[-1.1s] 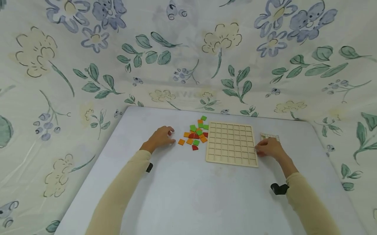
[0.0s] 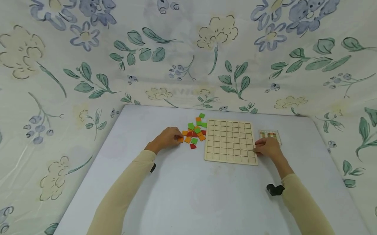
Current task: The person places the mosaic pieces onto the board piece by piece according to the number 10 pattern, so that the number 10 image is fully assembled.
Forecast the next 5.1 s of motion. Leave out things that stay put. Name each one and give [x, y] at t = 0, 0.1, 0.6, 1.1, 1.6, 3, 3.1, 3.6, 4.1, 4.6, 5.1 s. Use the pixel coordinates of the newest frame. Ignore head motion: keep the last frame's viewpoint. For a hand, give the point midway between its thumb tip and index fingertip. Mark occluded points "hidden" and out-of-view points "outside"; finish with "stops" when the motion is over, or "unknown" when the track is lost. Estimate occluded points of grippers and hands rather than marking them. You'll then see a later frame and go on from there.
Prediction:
orange square tile: [181, 139] [181, 139] [212, 130] [236, 128] stops
red quarter-circle tile: [190, 134] [190, 134] [190, 134] [190, 134] [190, 134] [190, 134] [190, 134] [190, 134] [191, 134] [189, 133] [205, 128]
left hand: [172, 140] [173, 139] [203, 130] [226, 128] [228, 128] [172, 125] [173, 128] [182, 128] [184, 131] [185, 135] [196, 129]

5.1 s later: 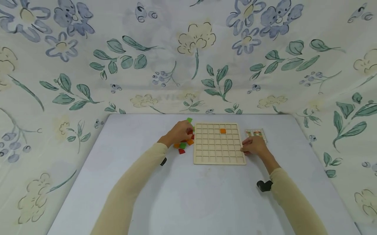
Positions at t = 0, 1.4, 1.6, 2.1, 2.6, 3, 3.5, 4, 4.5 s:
red quarter-circle tile: [192, 132] [218, 131] stops
green square tile: [179, 132] [179, 132] [179, 132] [179, 132] [179, 132] [179, 132] [180, 133] [184, 132] [203, 132]
left hand: [184, 133] [210, 131] [209, 131] [207, 128] [180, 125] [171, 132] [173, 134] [176, 133] [195, 133]

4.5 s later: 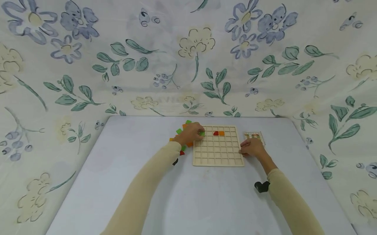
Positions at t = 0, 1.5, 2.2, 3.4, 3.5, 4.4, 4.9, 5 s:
green square tile: [202, 134] [216, 137] stops
left hand: [194, 134] [208, 140] [177, 128] [165, 140] [165, 140] [164, 140] [169, 137] [174, 136]

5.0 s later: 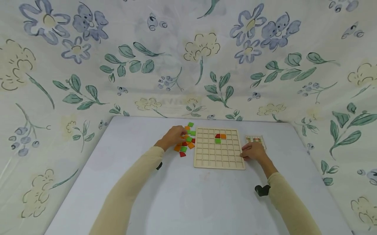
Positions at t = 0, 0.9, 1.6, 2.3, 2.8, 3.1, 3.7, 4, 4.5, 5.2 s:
orange square tile: hidden hidden [172, 143] [175, 141] [196, 139] [212, 144] [219, 144] stops
green square tile: [188, 139] [180, 138] [174, 135] stops
left hand: [177, 137] [174, 138] [167, 137] [168, 141] [188, 139] [202, 144] [210, 144] [210, 146] [210, 147] [176, 133]

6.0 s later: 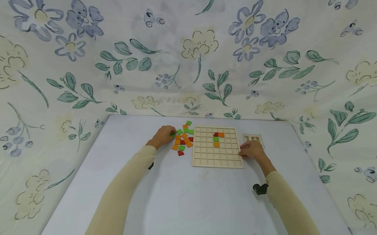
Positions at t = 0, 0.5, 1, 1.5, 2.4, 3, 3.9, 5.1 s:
green square tile: [173, 135] [172, 137] [173, 138] [194, 138] [217, 150] stops
left hand: [167, 135] [166, 138] [165, 137] [185, 138] [208, 150] [207, 148] [184, 139] [180, 142]

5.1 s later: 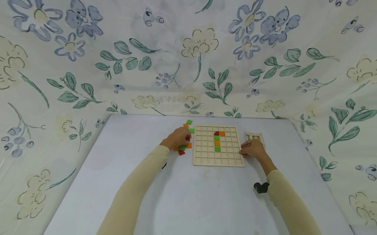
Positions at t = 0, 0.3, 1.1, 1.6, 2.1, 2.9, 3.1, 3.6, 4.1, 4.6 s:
red quarter-circle tile: [188, 138] [189, 138] [215, 152] [218, 154] stops
left hand: [181, 141] [182, 140] [208, 153] [211, 155] [211, 155] [190, 137] [175, 136] [164, 141] [166, 141] [171, 139]

